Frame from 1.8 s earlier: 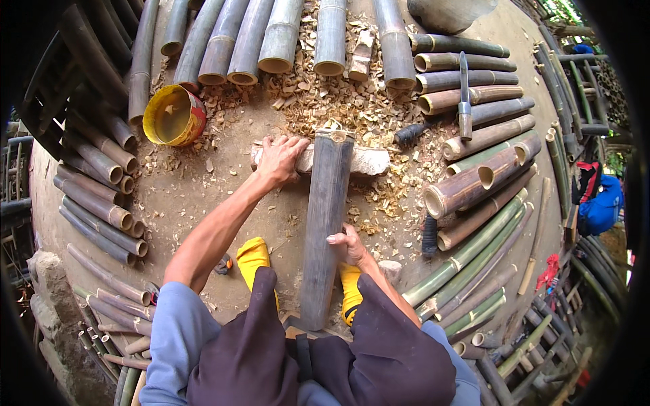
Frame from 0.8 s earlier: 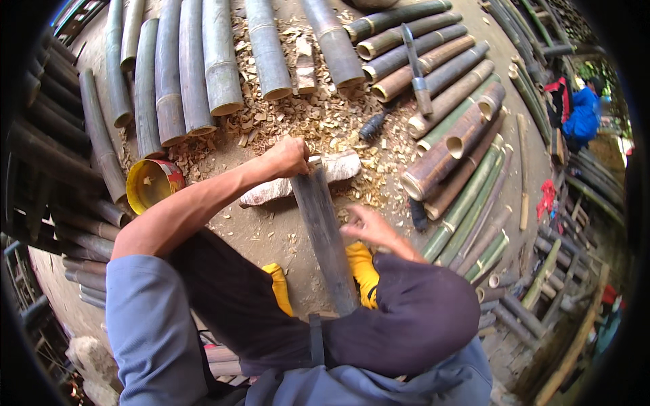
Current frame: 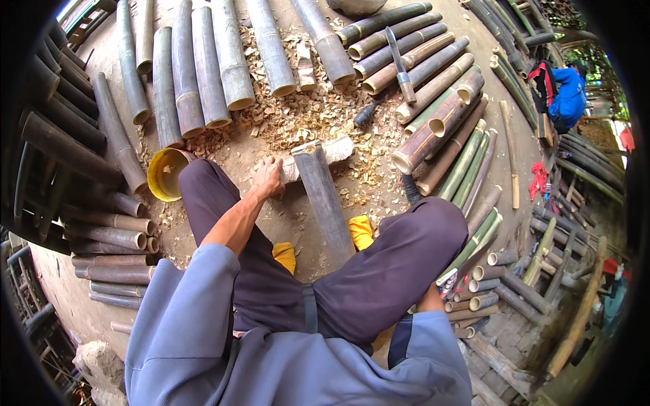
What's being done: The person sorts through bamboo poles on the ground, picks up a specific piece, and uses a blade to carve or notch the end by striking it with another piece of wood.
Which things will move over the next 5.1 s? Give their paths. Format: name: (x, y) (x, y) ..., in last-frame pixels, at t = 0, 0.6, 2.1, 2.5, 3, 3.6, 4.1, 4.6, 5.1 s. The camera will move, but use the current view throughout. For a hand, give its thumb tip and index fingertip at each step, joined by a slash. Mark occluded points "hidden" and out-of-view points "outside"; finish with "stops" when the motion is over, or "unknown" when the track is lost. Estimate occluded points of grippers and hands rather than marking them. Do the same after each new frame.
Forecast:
dark gray bamboo tube: (325, 203) (320, 203) (357, 210) (349, 209) (333, 207) (331, 212) (327, 204) (335, 188) (330, 183)
long pale wooden log: (305, 162) (302, 161) (232, 221) stops
small notched wooden block: (306, 67) (306, 67) (309, 77) (284, 196) (294, 177) (306, 163) stops
bamboo tube with two round holes: (440, 124) (440, 124) (440, 124) (440, 124) (440, 124) (440, 124) (440, 124) (439, 130) (453, 135)
left hand: (280, 190)/(280, 165) (288, 186)/(286, 158) (313, 87)/(299, 85) (298, 200)/(288, 178) (283, 193)/(280, 174) (314, 155)/(312, 149) (308, 149)/(307, 145) (302, 152)/(303, 148) (291, 150)/(291, 145)
right hand: (398, 205)/(406, 195) (328, 253)/(348, 223) (346, 261)/(361, 234) (344, 257)/(357, 229) (333, 249)/(353, 221) (348, 290)/(364, 267) (358, 272)/(372, 258) (398, 161)/(421, 171) (422, 165)/(430, 165)

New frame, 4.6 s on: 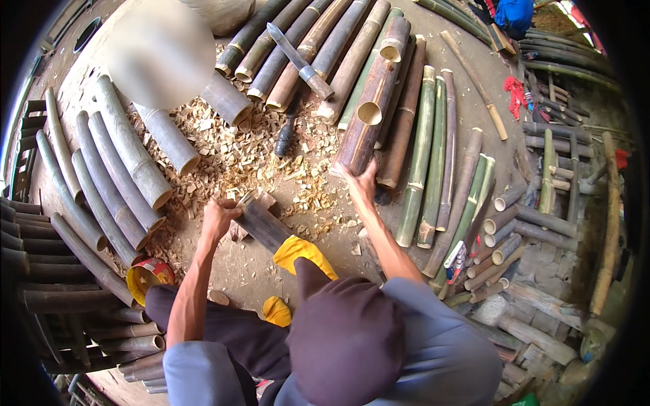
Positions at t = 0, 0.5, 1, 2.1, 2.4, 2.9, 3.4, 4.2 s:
bamboo tube with two round holes: (370, 110) (390, 106) (373, 72) stops
reddish-brown bamboo pole: (403, 115) (403, 115) (404, 109) (218, 158) (140, 273) (192, 311) (213, 302) (210, 302)
straight steel machete: (299, 62) (299, 62) (299, 62) (299, 62) (292, 59) (275, 145) (247, 175) (281, 164)
left hand: (237, 210)/(237, 204) (227, 213)/(225, 206) (226, 211)/(225, 205) (208, 145)/(218, 125) (131, 277)/(98, 247) (241, 350)/(162, 335) (276, 339)/(186, 331) (268, 331)/(183, 320)
right hand: (338, 169)/(373, 161) (367, 161)/(380, 150) (379, 155)/(406, 144) (324, 235)/(297, 203) (306, 96)/(313, 70) (285, 187)/(283, 170) (273, 225)/(267, 204) (299, 174)/(297, 162)

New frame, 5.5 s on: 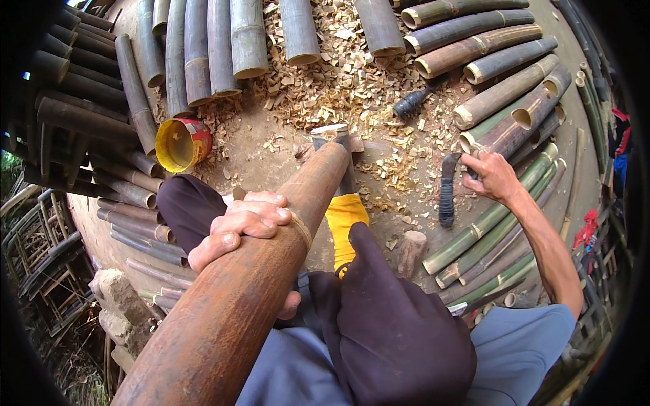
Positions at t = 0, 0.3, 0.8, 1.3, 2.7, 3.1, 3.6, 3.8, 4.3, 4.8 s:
reddish-brown bamboo pole: (282, 242) (286, 245) (283, 243) (286, 238) (296, 22) stops
straight steel machete: (432, 150) (404, 144) (400, 144) (414, 167) (334, 121) (264, 101) (266, 152) (259, 149) stops
thick wooden club: (410, 254) (410, 254) (410, 254) (410, 254) (410, 254) (414, 243) (381, 165) (367, 162) (370, 161) (340, 112)
left hand: (315, 307)/(223, 241) (321, 307)/(230, 244) (317, 303)/(218, 242) (314, 307)/(231, 241) (385, 175)/(376, 153) (267, 132)/(258, 137) (257, 158)/(241, 164) (252, 155)/(239, 158) (255, 153)/(238, 156) (260, 149)/(239, 153)
right hand: (461, 174)/(462, 162) (440, 167)/(435, 150) (435, 162)/(437, 148) (456, 173)/(457, 161) (408, 235)/(446, 206) (399, 256)/(432, 228) (372, 200)/(405, 153) (362, 193)/(392, 136) (370, 193)/(392, 137) (346, 165)/(368, 95)

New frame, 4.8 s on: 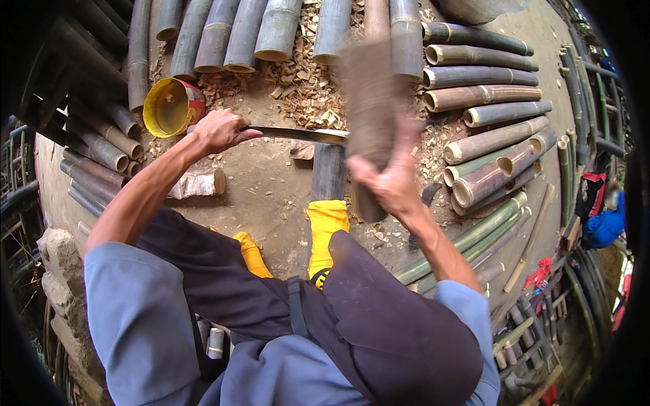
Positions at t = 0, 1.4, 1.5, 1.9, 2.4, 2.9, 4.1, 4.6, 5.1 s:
straight steel machete: (281, 133) (278, 145) (271, 147) (268, 149) (271, 154) (274, 190) (273, 179) (278, 175) (277, 171)
thick wooden club: (370, 122) (350, 160) (343, 141) (369, 167) (392, 180) (368, 210) (357, 210) (323, 261) (302, 237)
left hand: (259, 136)/(233, 136) (260, 151)/(238, 149) (256, 152)/(234, 150) (235, 169)/(230, 159) (224, 158)/(224, 153) (231, 187)/(232, 178) (228, 176)/(230, 166) (229, 169)/(232, 161) (231, 165)/(233, 157)
right hand: (355, 172)/(389, 114) (348, 188)/(361, 146) (348, 191)/(365, 141) (367, 203)/(377, 158) (372, 203)/(403, 175) (357, 239)/(386, 214) (371, 242)/(378, 209) (350, 231)/(331, 217) (347, 246)/(332, 210)

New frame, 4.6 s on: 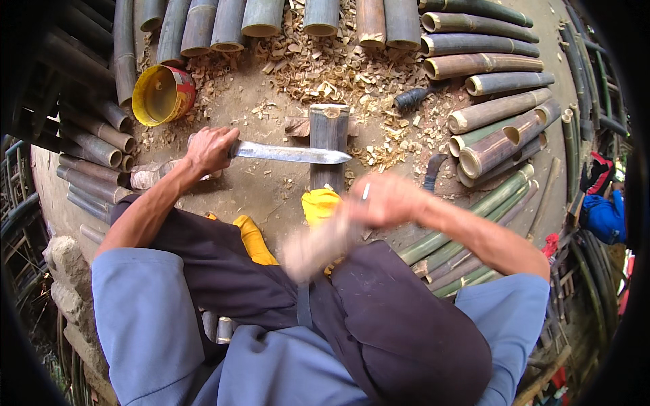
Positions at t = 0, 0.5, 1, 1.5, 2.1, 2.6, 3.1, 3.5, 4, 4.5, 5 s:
straight steel machete: (276, 152) (274, 149) (278, 143) (278, 141) (268, 137) (291, 168) (276, 106) stops
thick wooden club: (327, 240) (304, 214) (329, 171) (289, 232) (319, 161) (395, 194) (383, 152) (378, 150) (386, 111) (420, 21) (431, 26)
left hand: (224, 151)/(227, 142) (226, 147)/(228, 138) (229, 145)/(232, 134) (230, 144)/(232, 134) (229, 140)/(233, 128) (239, 188)/(237, 171) (227, 119)/(222, 111) stops
right hand: (355, 207)/(334, 193) (353, 223)/(334, 185) (353, 191)/(341, 166) (338, 236)/(325, 199) (355, 187)/(358, 143) (381, 219)/(410, 193) (368, 177)/(411, 133) (366, 173)/(404, 126) (367, 161)/(420, 100) (353, 87)/(403, 11) (360, 81)/(398, 22)

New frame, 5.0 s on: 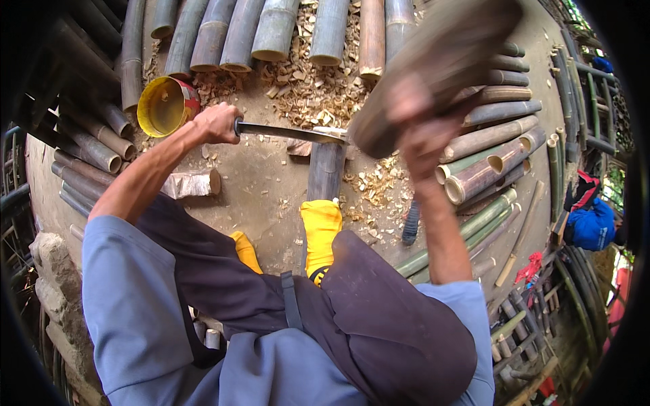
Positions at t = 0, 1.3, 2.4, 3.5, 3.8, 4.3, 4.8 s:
straight steel machete: (278, 132) (268, 154) (272, 174) (273, 159) (277, 159) (277, 129) (274, 131)
thick wooden club: (432, 73) (371, 176) (350, 223) (322, 188) (312, 213) (402, 180) (370, 166)
left hand: (233, 137)/(229, 130) (233, 167)/(232, 153) (224, 170)/(228, 158) (231, 150)/(234, 143) (232, 151)/(234, 143) (231, 146)/(230, 136) (228, 139)/(224, 131)
right hand: (366, 120)/(403, 65) (361, 203)/(385, 170) (365, 252)/(375, 218) (347, 221)/(337, 198) (354, 225)/(343, 192) (388, 203)/(422, 171) (362, 192)/(395, 148)

